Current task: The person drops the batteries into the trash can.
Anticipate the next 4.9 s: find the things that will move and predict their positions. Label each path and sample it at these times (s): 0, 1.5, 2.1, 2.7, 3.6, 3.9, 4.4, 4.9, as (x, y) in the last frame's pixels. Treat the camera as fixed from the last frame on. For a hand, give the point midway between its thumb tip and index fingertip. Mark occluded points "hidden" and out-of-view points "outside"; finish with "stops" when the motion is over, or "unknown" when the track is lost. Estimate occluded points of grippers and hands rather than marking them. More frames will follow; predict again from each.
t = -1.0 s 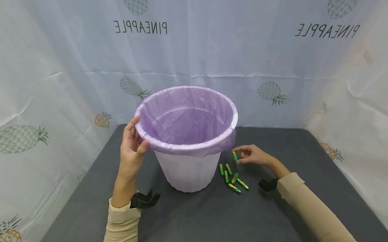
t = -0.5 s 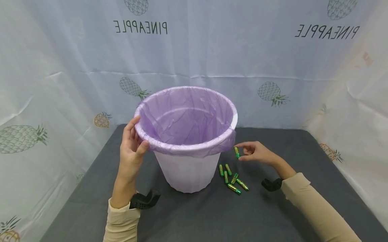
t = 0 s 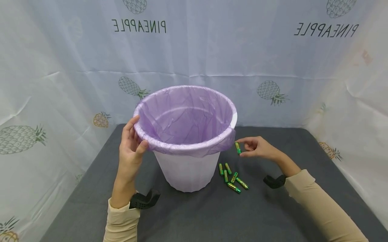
green and gold battery: (238, 148) (246, 136) (248, 122) (239, 113) (227, 106) (227, 107) hidden hidden
right hand: (240, 150) (247, 138) (250, 124) (240, 113) (229, 107) (228, 107) (229, 108) (240, 113)

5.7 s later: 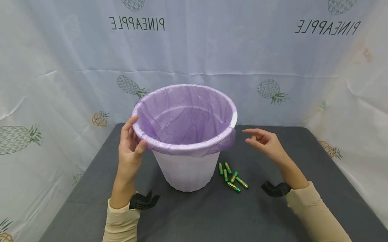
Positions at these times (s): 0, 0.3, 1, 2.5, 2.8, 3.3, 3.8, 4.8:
right hand: (247, 138) (246, 145) (244, 164) (245, 184) (243, 186) (241, 187) (240, 188) (242, 185)

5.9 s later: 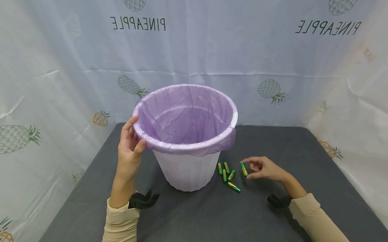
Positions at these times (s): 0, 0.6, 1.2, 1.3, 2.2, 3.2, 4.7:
green and gold battery: (244, 169) (247, 166) (248, 155) (247, 153) (248, 135) (245, 118) (228, 106)
right hand: (247, 172) (250, 168) (249, 158) (249, 155) (249, 136) (247, 120) (229, 107)

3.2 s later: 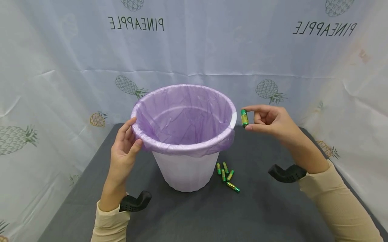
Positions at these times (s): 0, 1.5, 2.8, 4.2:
green and gold battery: (244, 118) (228, 106) (227, 107) hidden
right hand: (246, 119) (228, 107) (229, 107) (246, 145)

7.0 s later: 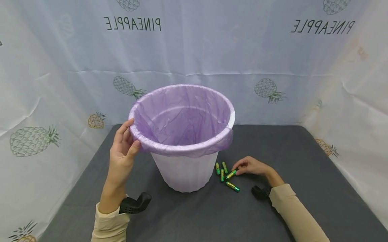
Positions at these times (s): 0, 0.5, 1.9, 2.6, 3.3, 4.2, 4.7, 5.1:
green and gold battery: (232, 174) (234, 170) (246, 148) (251, 129) (238, 113) (224, 106) (222, 114) hidden
right hand: (235, 174) (240, 171) (255, 150) (261, 130) (249, 115) (233, 107) (229, 107) (233, 108)

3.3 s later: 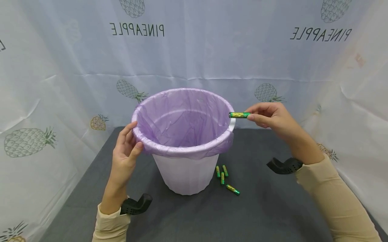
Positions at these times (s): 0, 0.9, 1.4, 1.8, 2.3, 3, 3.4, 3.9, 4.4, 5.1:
green and gold battery: (239, 115) (225, 108) (223, 117) hidden hidden hidden hidden hidden hidden hidden
right hand: (249, 117) (234, 110) (230, 110) (234, 111) (242, 122) (241, 143) (237, 153) (232, 163) (227, 170) (226, 172)

